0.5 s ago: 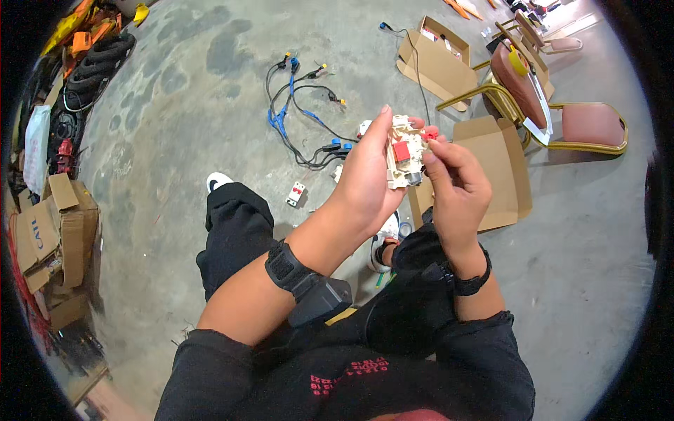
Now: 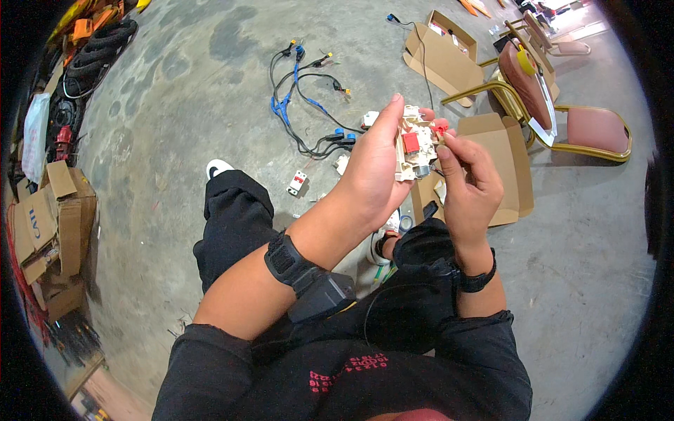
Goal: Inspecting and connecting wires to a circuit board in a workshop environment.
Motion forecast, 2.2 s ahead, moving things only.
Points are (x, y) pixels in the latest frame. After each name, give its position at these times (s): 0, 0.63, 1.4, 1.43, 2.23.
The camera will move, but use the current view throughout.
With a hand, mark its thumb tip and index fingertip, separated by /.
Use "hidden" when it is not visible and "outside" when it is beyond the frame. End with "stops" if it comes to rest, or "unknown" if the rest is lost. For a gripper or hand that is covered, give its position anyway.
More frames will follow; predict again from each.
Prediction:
small metal part with wire: hidden (438, 137) (453, 163) (455, 162) hidden
right hand: (441, 151)/(446, 137) (441, 147)/(446, 135) (468, 141)/(454, 126) (466, 140)/(451, 128) (442, 149)/(436, 134)

